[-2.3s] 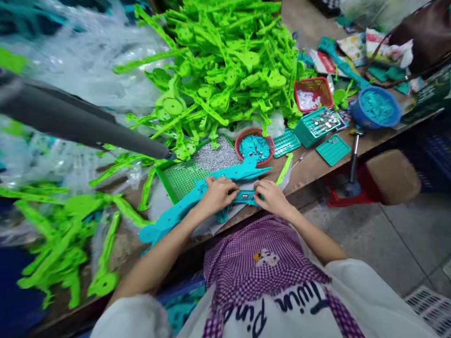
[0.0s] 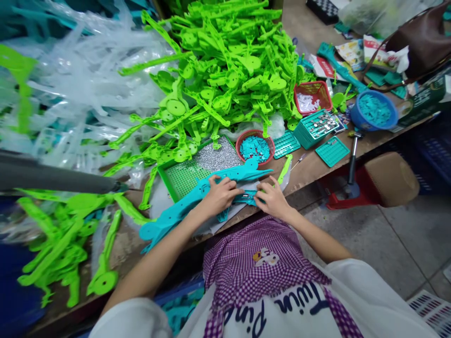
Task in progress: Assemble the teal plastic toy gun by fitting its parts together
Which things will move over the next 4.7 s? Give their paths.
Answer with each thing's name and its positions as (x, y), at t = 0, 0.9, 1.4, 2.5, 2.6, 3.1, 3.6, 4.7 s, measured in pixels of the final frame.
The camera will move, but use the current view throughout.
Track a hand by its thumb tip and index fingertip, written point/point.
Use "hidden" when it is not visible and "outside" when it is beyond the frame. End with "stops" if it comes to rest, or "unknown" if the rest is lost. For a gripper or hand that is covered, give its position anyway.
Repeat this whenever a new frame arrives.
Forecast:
right hand: (254, 197)/(255, 200) (255, 195)/(256, 200) (254, 196)/(256, 200) (252, 193)/(254, 197) (252, 192)/(253, 197) (257, 202)/(254, 202) (257, 206)/(252, 201) (258, 206)/(252, 200)

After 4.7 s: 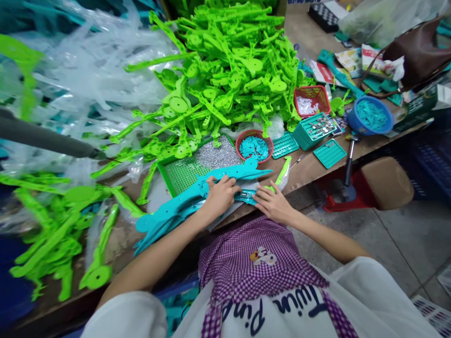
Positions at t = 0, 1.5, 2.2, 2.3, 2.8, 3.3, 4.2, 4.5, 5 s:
left hand: (230, 192)/(239, 194) (223, 197)/(233, 196) (224, 198)/(232, 197) (223, 197)/(232, 196) (224, 199)/(233, 197) (224, 198)/(233, 195) (219, 196)/(229, 191) (226, 167)/(235, 160) (239, 194)/(241, 191)
right hand: (256, 205)/(250, 200) (233, 191)/(236, 193) (236, 191)/(239, 194) (235, 192)/(238, 195) (236, 190)/(239, 194) (235, 191)/(238, 194) (263, 196)/(258, 193) (257, 199)/(252, 197) (253, 200)/(251, 200)

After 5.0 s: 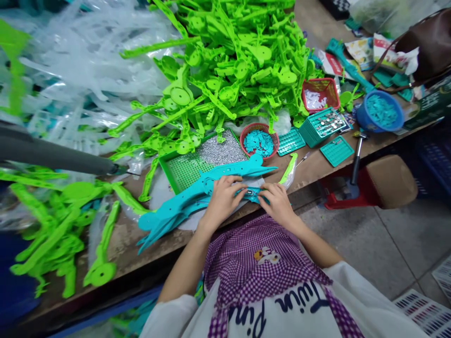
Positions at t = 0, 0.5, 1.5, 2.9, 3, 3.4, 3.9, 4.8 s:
teal plastic toy cover shell: (208, 179) (208, 179) (208, 179) (211, 176) (210, 180) (209, 181) (204, 171) (200, 176)
left hand: (244, 191)/(246, 188) (250, 188)/(249, 190) (249, 185)/(253, 182) (211, 184)/(207, 168) (197, 193)/(193, 176) (182, 208)/(173, 195) (177, 201)/(171, 191) (213, 211)/(211, 200)
right hand: (259, 198)/(256, 198) (257, 195)/(257, 195) (258, 195)/(253, 193) (267, 164)/(264, 158) (269, 167)/(266, 158) (266, 171)/(262, 164) (232, 205)/(236, 202) (229, 193)/(225, 190)

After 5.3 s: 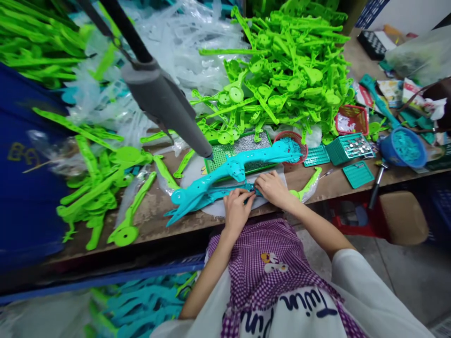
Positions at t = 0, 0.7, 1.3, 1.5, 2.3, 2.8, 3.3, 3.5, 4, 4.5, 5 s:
teal plastic toy cover shell: (235, 167) (235, 167) (235, 167) (235, 167) (235, 167) (235, 167) (235, 167) (235, 167) (235, 166) (234, 165) (242, 177)
left hand: (253, 196)/(255, 194) (253, 194)/(249, 185) (252, 194)/(253, 193) (251, 195)/(250, 193) (246, 192)/(249, 189) (246, 192)/(248, 190) (246, 192)/(249, 191) (247, 192)/(250, 191) (226, 201)/(225, 193) (179, 206)/(176, 193) (179, 203)/(175, 190)
right hand: (256, 186)/(257, 186) (255, 185)/(256, 187) (255, 185)/(255, 185) (256, 186)/(256, 186) (256, 186)/(255, 186) (256, 186)/(256, 186) (256, 188)/(254, 188) (260, 191)/(252, 186) (287, 151)/(285, 139) (288, 147)/(286, 144) (310, 167)/(307, 165)

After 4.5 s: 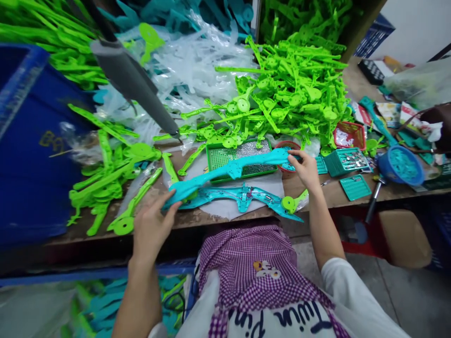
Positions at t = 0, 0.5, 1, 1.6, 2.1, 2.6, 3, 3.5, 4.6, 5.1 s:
teal plastic toy cover shell: (234, 168) (241, 180) (243, 189) (241, 185) (243, 191) (244, 193) (244, 193) (244, 195) (249, 195) (248, 195)
left hand: (179, 202)/(177, 190) (179, 198)/(178, 187) (183, 204)/(186, 193) (183, 203)/(182, 193) (184, 203)/(184, 195) (185, 205)/(185, 193) (188, 205)/(186, 195) (204, 204)/(202, 186) (186, 210)/(180, 207) (190, 212)/(183, 208)
right hand: (286, 155)/(284, 153) (305, 175)/(302, 173) (303, 200)/(302, 195) (303, 194)/(301, 188) (300, 206)/(297, 198) (294, 214)/(291, 206) (293, 211)/(291, 205) (246, 212)/(240, 199) (252, 212)/(247, 202) (252, 212)/(248, 202)

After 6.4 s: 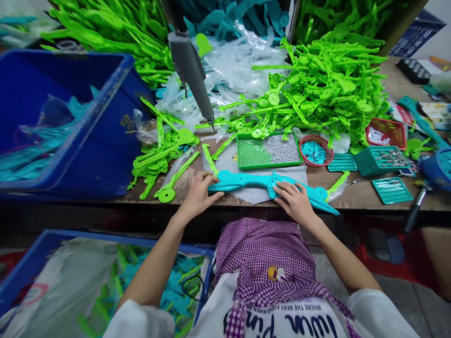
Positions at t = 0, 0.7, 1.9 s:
left hand: (219, 193)/(217, 185) (252, 185)/(253, 179) (259, 185)/(262, 178)
right hand: (276, 198)/(272, 189) (277, 198)/(269, 190) (285, 171)/(278, 161)

